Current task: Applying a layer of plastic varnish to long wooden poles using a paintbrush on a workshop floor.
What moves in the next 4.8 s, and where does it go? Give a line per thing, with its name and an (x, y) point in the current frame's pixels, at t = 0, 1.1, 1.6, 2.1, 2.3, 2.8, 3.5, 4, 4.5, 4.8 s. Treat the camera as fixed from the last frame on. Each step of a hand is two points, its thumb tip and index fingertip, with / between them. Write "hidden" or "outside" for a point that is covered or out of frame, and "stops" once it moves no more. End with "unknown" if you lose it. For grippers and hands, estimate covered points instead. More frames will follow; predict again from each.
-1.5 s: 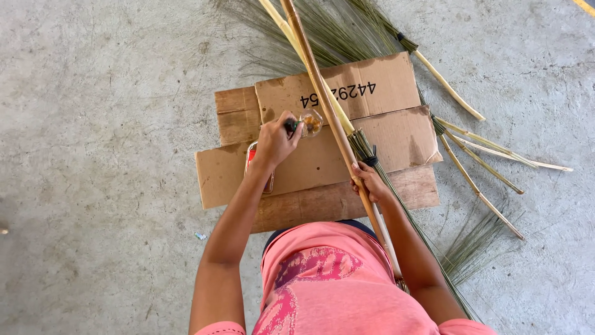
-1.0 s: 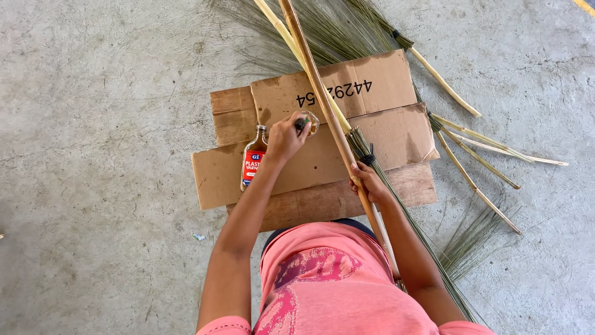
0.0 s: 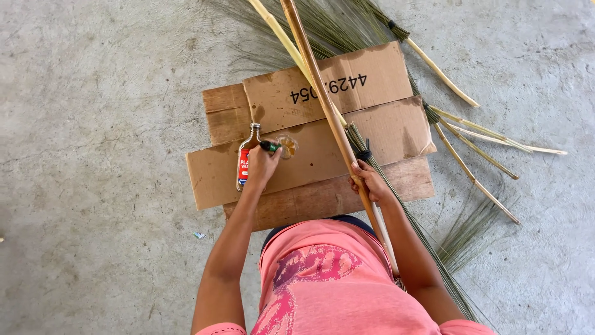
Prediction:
paintbrush with green and black handle: (272, 146) (267, 152) (266, 152) (272, 130) (292, 117) (305, 112) (303, 109) (293, 100) (301, 101) (309, 107)
long brown wooden pole: (337, 128) (322, 133) (324, 132) (321, 128) (317, 126) (319, 126) (322, 127) (332, 125) (331, 126) (326, 124)
left hand: (281, 147)/(277, 143) (275, 148)/(267, 151) (273, 149)/(266, 150) (272, 127)/(269, 129) (301, 112)/(296, 116) (316, 112)/(307, 114) (314, 109)/(305, 110) (303, 102)/(296, 102) (313, 100)/(305, 101) (323, 107)/(316, 106)
right hand: (353, 164)/(350, 165) (342, 166)/(342, 172) (344, 166)/(342, 170) (342, 167)/(342, 172) (341, 166)/(340, 171) (340, 166)/(341, 169) (345, 161)/(340, 171) (346, 166)/(346, 166) (347, 161)/(343, 165) (341, 162)/(342, 165)

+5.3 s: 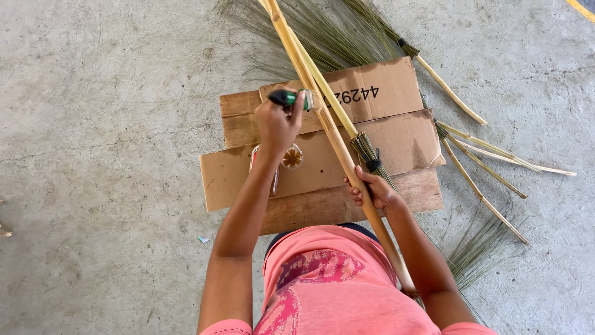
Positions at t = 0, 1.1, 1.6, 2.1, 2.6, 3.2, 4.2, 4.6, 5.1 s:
paintbrush with green and black handle: (295, 99) (308, 90) (310, 94) (312, 112) (317, 112) (293, 105) (308, 125) (300, 120) (311, 133)
left hand: (306, 95)/(299, 98) (321, 87)/(310, 95) (324, 93)/(313, 97) (324, 108)/(313, 112) (329, 113)/(319, 116) (309, 102)/(299, 107) (319, 119)/(312, 124) (313, 113)/(306, 119) (324, 127)/(316, 129)
right hand: (359, 165)/(347, 182) (358, 176)/(344, 180) (350, 180)/(339, 183) (347, 181)/(344, 176) (357, 177)/(348, 165) (357, 194)/(342, 188) (359, 187)/(340, 182) (362, 185)/(340, 180) (369, 182)/(346, 176)

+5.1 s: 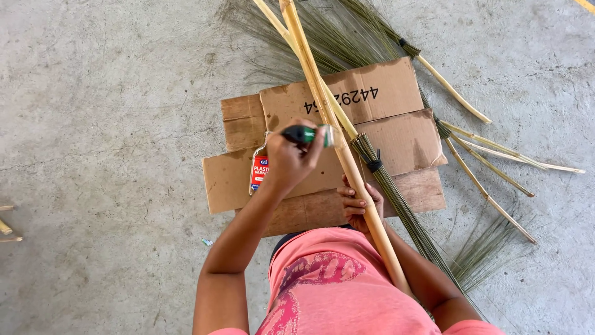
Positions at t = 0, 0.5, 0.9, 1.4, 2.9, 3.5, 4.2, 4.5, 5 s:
paintbrush with green and black handle: (309, 135) (313, 133) (303, 134) (305, 139) (298, 127) (301, 110) (303, 113) (313, 122) (314, 120)
left hand: (321, 128)/(314, 131) (330, 133)/(321, 138) (311, 126)/(307, 132) (317, 135)/(311, 138) (306, 118)/(298, 126) (312, 105)/(302, 110) (314, 109)/(305, 115) (323, 119)/(315, 124) (325, 119)/(316, 125)
right hand: (369, 184)/(345, 177) (365, 181)/(343, 181) (363, 180)/(340, 181) (367, 178)/(345, 175) (369, 188)/(346, 184) (359, 178)/(340, 178) (358, 164)/(340, 166) (359, 165)/(339, 167) (360, 171)/(340, 172)

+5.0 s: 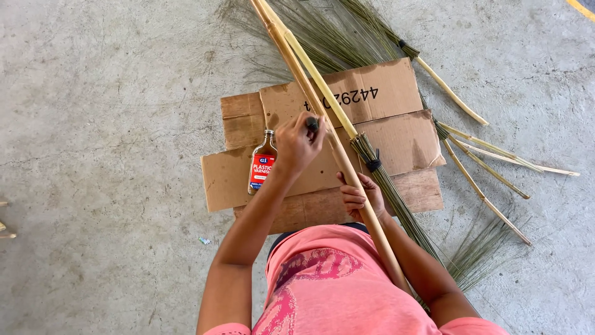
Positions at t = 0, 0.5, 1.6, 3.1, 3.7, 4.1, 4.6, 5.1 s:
paintbrush with green and black handle: (313, 124) (307, 128) (318, 143) (315, 135) (307, 136) (306, 130) (309, 140) (321, 147)
left hand: (325, 123)/(316, 129) (320, 122)/(311, 125) (331, 141)/(321, 148) (324, 128)/(311, 139) (315, 124)/(309, 137) (316, 119)/(307, 127) (323, 133)/(312, 140) (330, 142)/(321, 145)
right hand: (359, 174)/(339, 175) (360, 175)/(340, 178) (354, 185)/(339, 183) (353, 184)/(349, 190) (361, 180)/(345, 165) (365, 180)/(340, 174) (368, 182)/(346, 183) (358, 172)/(342, 182)

